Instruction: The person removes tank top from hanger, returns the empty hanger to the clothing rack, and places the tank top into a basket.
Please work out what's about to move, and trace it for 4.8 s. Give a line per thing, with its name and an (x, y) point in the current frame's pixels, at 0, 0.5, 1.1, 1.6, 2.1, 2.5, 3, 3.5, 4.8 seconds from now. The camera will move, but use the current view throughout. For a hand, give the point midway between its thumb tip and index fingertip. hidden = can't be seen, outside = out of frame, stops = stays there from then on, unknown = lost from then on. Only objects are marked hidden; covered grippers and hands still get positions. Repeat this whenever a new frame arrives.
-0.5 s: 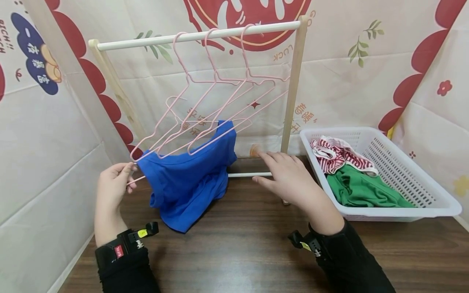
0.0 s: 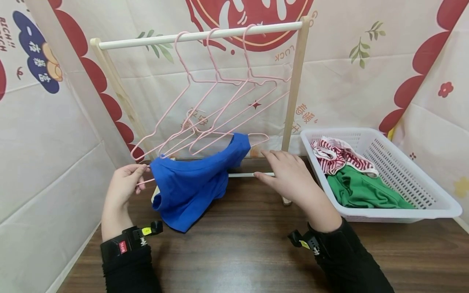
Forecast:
blue tank top: (193, 184) (198, 187) (203, 189) (208, 190) (214, 193) (218, 194) (223, 195) stops
pink hanger: (199, 150) (209, 156) (217, 161) (223, 166) (231, 175) (238, 176) (247, 177) (248, 174) (257, 165)
left hand: (155, 168) (162, 169) (166, 172) (170, 175) (176, 180) (181, 183) (193, 179) (201, 177) (206, 174)
right hand: (266, 162) (267, 159) (267, 160) (269, 172) (277, 184) (283, 186) (290, 184) (290, 179) (281, 157)

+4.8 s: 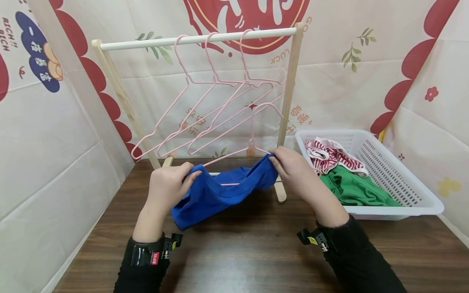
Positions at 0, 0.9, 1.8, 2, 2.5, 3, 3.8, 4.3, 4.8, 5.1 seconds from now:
blue tank top: (222, 192) (229, 190) (234, 189) (234, 189) (235, 191) (236, 197) stops
pink hanger: (252, 164) (263, 159) (275, 155) (275, 155) (274, 156) (270, 158) (264, 161) (256, 159) (241, 151) (232, 150)
left hand: (203, 172) (212, 165) (194, 164) (194, 166) (195, 164) (199, 169) (204, 173) (193, 168) (176, 164) (169, 164)
right hand: (276, 156) (280, 147) (295, 142) (297, 142) (294, 144) (288, 147) (282, 150) (283, 151) (286, 149) (288, 149)

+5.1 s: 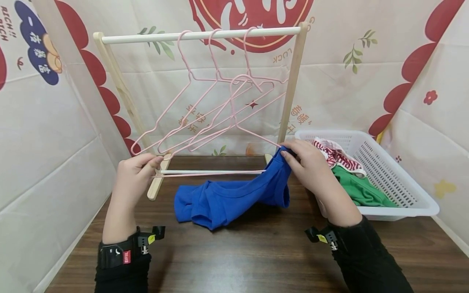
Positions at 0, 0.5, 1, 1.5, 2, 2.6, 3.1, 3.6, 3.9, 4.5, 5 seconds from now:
pink hanger: (233, 148) (226, 148) (212, 147) (201, 139) (204, 139) (210, 132) (191, 116) (157, 104) (145, 102) (129, 103) (116, 105)
left hand: (169, 161) (159, 161) (142, 164) (137, 163) (142, 164) (150, 162) (133, 162) (116, 163) (112, 164) (106, 170) (100, 174)
right hand: (289, 149) (291, 150) (295, 149) (294, 152) (290, 155) (288, 160) (287, 167) (285, 171) stops

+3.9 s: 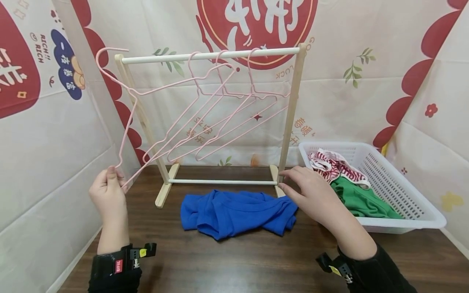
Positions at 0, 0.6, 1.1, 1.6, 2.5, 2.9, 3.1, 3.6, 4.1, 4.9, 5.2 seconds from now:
pink hanger: (157, 115) (142, 116) (130, 118) (131, 120) (162, 118) (168, 112) (170, 110) (174, 108) (180, 107) (184, 113) (184, 116)
left hand: (125, 171) (119, 177) (113, 181) (113, 183) (124, 173) (127, 162) (129, 157) (134, 148) (139, 141) (143, 144) (143, 147)
right hand: (287, 181) (287, 182) (286, 182) (286, 183) (284, 185) (282, 187) (280, 189) (275, 195) (268, 201) (264, 205) (264, 206)

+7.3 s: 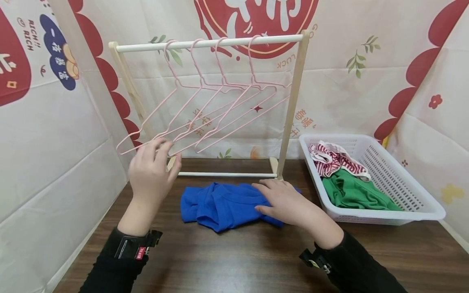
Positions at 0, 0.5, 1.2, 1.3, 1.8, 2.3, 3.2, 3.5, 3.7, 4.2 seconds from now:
blue tank top: (237, 205) (237, 205) (237, 205) (237, 205) (237, 205) (239, 205) (241, 206) (243, 206) (245, 203) (249, 198)
left hand: (181, 147) (197, 165) (206, 174) (207, 175) (209, 178) (212, 179) (216, 179) (218, 178) (221, 177) (230, 175)
right hand: (261, 196) (254, 201) (248, 208) (247, 208) (242, 205) (242, 204) (254, 199) (258, 195) (260, 189) (268, 177)

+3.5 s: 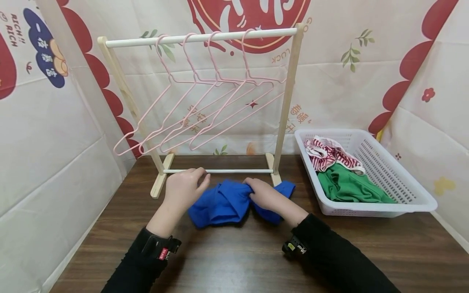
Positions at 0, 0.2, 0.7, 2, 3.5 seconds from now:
blue tank top: (239, 202) (242, 199) (246, 194) (283, 172) hidden
left hand: (214, 175) (216, 174) (226, 171) (245, 165) unknown
right hand: (254, 190) (257, 185) (264, 173) (312, 148) unknown

